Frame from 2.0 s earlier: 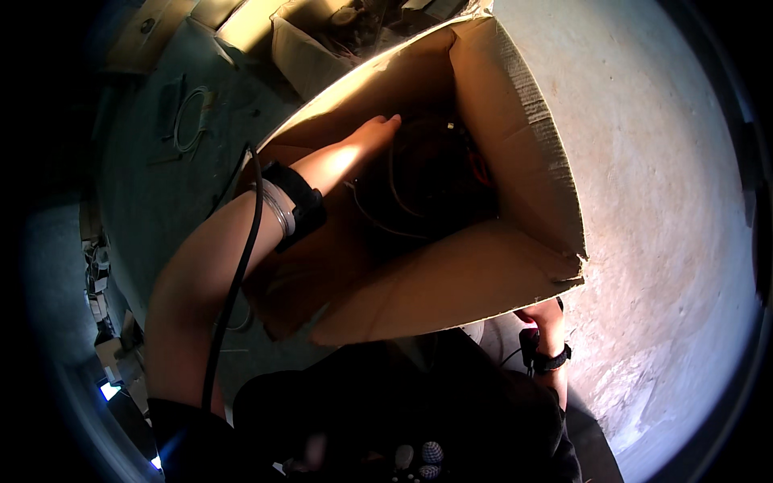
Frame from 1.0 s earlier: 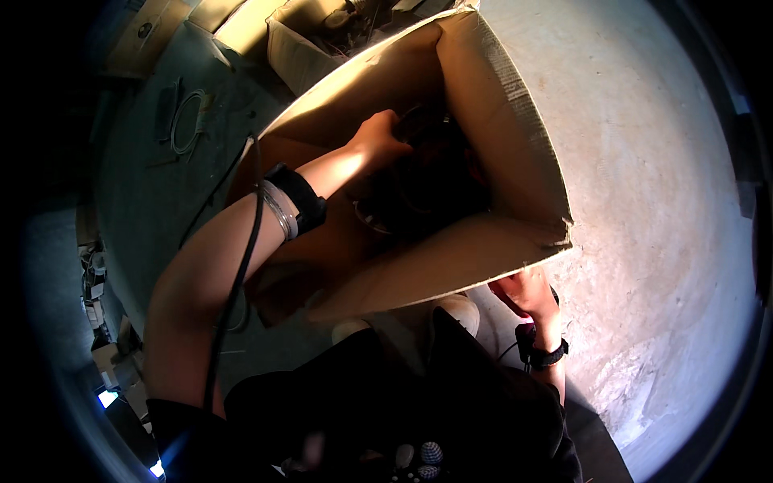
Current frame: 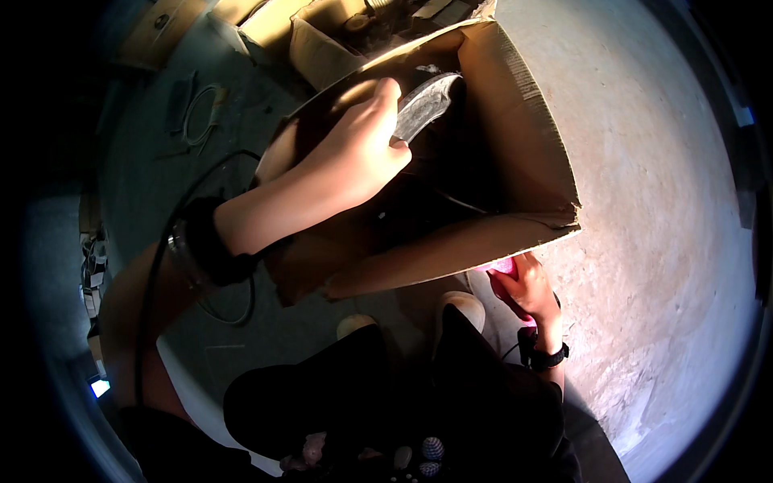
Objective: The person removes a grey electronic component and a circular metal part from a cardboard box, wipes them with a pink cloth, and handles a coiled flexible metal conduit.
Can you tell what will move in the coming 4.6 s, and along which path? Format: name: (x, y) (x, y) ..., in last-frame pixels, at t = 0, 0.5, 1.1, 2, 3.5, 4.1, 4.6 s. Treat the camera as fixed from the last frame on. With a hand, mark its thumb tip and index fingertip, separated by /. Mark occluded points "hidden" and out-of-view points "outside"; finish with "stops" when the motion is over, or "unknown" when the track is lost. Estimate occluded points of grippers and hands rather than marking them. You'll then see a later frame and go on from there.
circular metal burner ring: (419, 115) (407, 163) (329, 212) (205, 147) outside (199, 6) (253, 5)
pink cloth: (504, 275) (506, 280) (672, 274) (545, 177) outside (416, 29) (501, 70)
left hand: (401, 148)/(398, 105) (358, 198)/(361, 181) (323, 268)/(321, 261) (201, 171)/(192, 152) (106, 79)/(116, 75) (124, 124)/(158, 74) (142, 126)/(185, 68)
right hand: (496, 273)/(504, 242) (500, 273)/(507, 245) (685, 271)/(706, 245) (555, 156)/(488, 74) unknown

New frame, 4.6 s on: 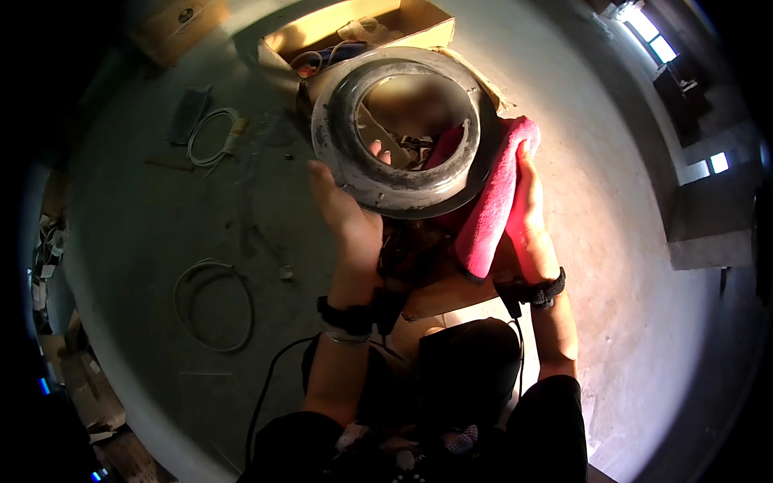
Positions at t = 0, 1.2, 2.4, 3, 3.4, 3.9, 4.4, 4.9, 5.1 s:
circular metal burner ring: (406, 133) (441, 180) (442, 169) (437, 170) (440, 173) (441, 169) (440, 169) (441, 175) (437, 167)
pink cloth: (493, 197) (512, 139) (511, 138) (511, 139) (509, 140) (506, 138) (508, 148) (503, 140) (502, 149)
left hand: (307, 162)/(339, 137) (345, 161)/(386, 159) (351, 158)/(387, 155) (343, 151)/(379, 150) (346, 156)/(380, 153) (351, 161)/(384, 158) stops
right hand: (524, 143)/(498, 138) (505, 118)/(491, 95) (503, 105)/(499, 88) (502, 109)/(503, 90) (498, 103)/(503, 92) (501, 101)/(511, 93) (503, 113)/(515, 96) (494, 113)/(502, 99) (497, 110)/(505, 99)

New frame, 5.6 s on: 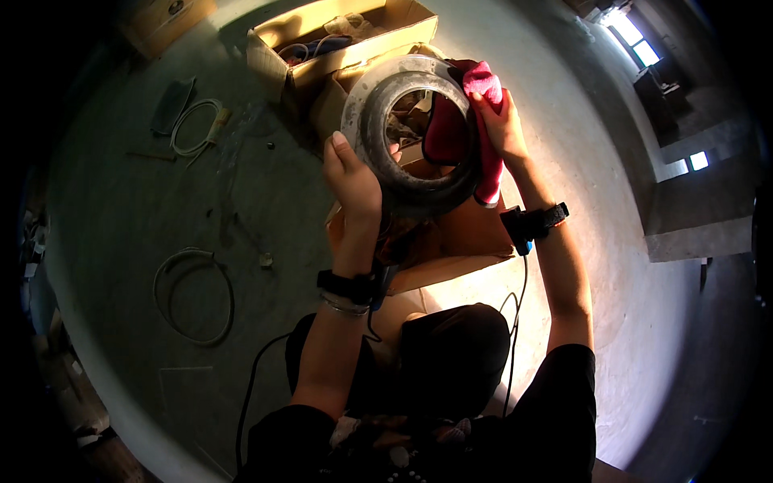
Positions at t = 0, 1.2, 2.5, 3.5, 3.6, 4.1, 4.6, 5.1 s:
circular metal burner ring: (413, 135) (420, 175) (419, 159) (422, 171) (419, 171) (416, 165) (423, 165) (411, 144)
pink cloth: (475, 123) (426, 123) (467, 114) (440, 129) (442, 130) (461, 115) (457, 107) (516, 100)
left hand: (337, 132)/(362, 133) (394, 137)/(385, 126) (384, 118)/(378, 124) (413, 131)/(393, 141) (413, 130)/(395, 141) (395, 119)/(381, 134) (382, 117)/(376, 129) (357, 104)/(356, 120)
right hand: (473, 94)/(486, 91) (456, 134)/(447, 110) (465, 119)/(469, 101) (453, 143)/(447, 117) (458, 142)/(454, 115) (466, 125)/(468, 103) (470, 118)/(479, 98) (540, 96)/(532, 87)

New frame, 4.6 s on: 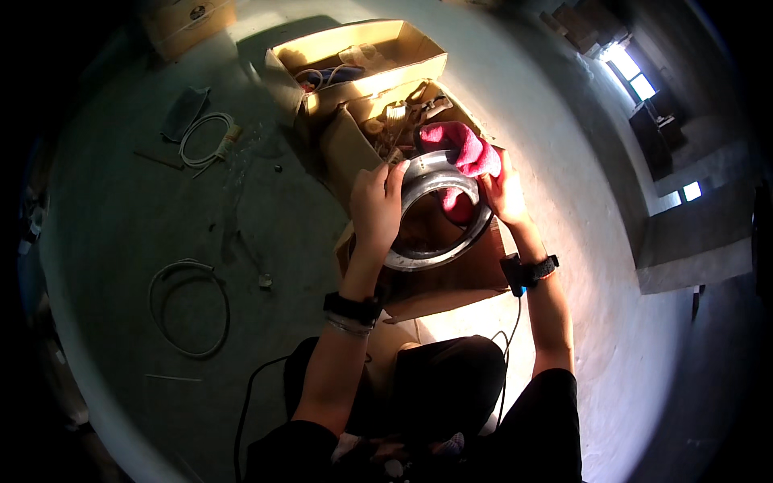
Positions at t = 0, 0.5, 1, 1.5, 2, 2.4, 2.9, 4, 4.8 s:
circular metal burner ring: (432, 210) (425, 192) (425, 179) (425, 186) (434, 187) (437, 193) (438, 197) (429, 163) (428, 172)
pink cloth: (466, 157) (519, 152) (490, 163) (484, 162) (466, 143) (472, 144) (485, 151) (495, 154) (496, 160)
left hand: (401, 165)/(393, 175) (380, 151)/(377, 164) (371, 144)/(371, 158) (386, 149)/(369, 140) (414, 153)/(398, 144) (406, 162)/(394, 167) (410, 159)/(394, 163) (375, 143)/(374, 159) (367, 150)/(375, 169)
right hand: (477, 168)/(486, 150) (541, 150)/(534, 140) (495, 155)/(490, 137) (481, 158)/(496, 135) (481, 165)/(486, 137) (482, 163)/(490, 138) (487, 157)/(495, 140) (497, 142)/(503, 130) (509, 133)/(504, 127)

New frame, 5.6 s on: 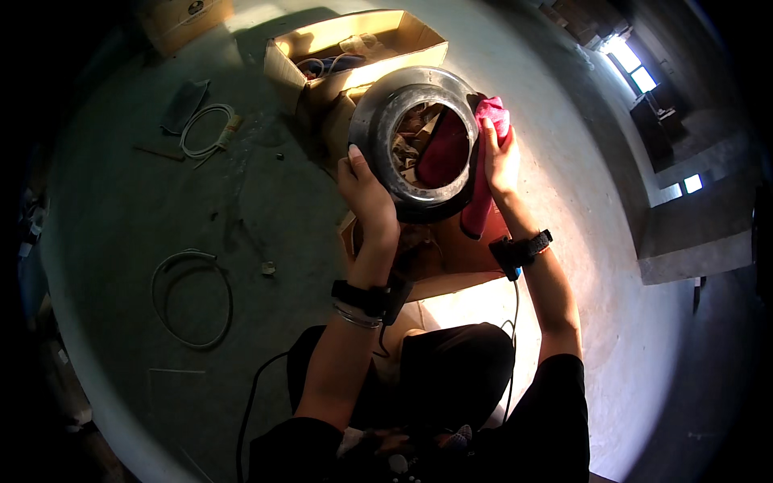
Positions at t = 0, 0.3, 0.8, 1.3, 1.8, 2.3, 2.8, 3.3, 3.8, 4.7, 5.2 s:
circular metal burner ring: (417, 144) (421, 146) (414, 137) (417, 121) (422, 136) (420, 138) (452, 169) (454, 174) (480, 155) (458, 142) (430, 143)
pink cloth: (478, 155) (479, 161) (511, 127) (434, 124) (448, 123) (472, 154) (537, 152) (522, 199) (538, 198) (552, 190) (474, 184)
left hand: (350, 146)/(371, 160) (355, 146)/(370, 164) (370, 139)/(378, 154) (397, 150)/(396, 156) (400, 148)/(399, 163) (394, 139)/(389, 149) (457, 193)/(455, 189) (469, 209)/(468, 206) (443, 180)/(452, 145) (424, 149)/(426, 137) (425, 157)/(417, 138)
right hand: (491, 121)/(495, 119) (491, 128)/(501, 125) (531, 124)/(532, 117) (415, 160)/(438, 119) (436, 152)/(455, 118) (483, 127)/(497, 116) (556, 129)/(560, 121) (533, 161)/(522, 154) (557, 151)/(540, 147) (580, 156)/(584, 146) (445, 142)/(431, 113)

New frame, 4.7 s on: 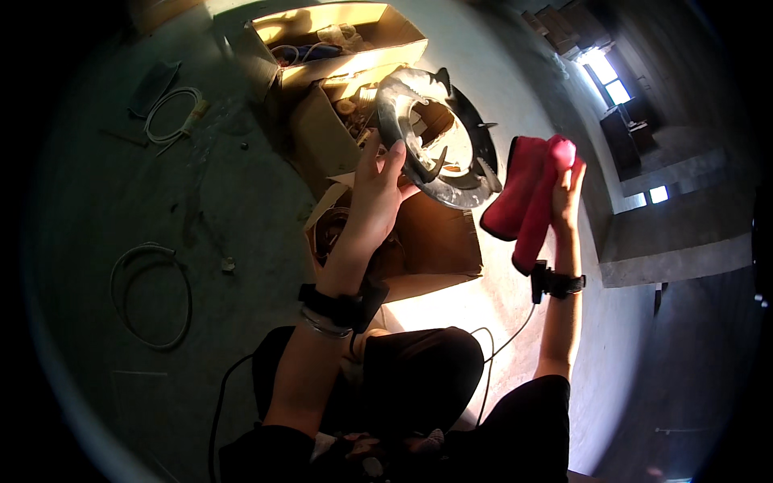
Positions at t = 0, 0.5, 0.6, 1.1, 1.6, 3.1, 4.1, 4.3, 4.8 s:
circular metal burner ring: (437, 138) (405, 137) (396, 136) (383, 142) (380, 147) (402, 198) (401, 212) (396, 198) (385, 181)
pink cloth: (527, 193) (450, 183) (440, 187) (430, 189) (421, 191) (500, 208) (518, 241) (519, 242) (514, 253)
left hand: (399, 143)/(401, 130) (399, 151)/(390, 130) (393, 151)/(386, 132) (386, 148)/(383, 130) (382, 152)/(382, 137) (398, 181)/(392, 176) (370, 199)/(378, 202) (377, 189)/(384, 189) (387, 178)/(386, 187)
right hand: (559, 160)/(563, 151) (422, 136)/(410, 103) (411, 141)/(404, 111) (404, 149)/(402, 115) (400, 144)/(384, 128) (518, 194)/(519, 174) (541, 230)/(548, 220) (542, 231)/(548, 221) (537, 242)/(544, 233)

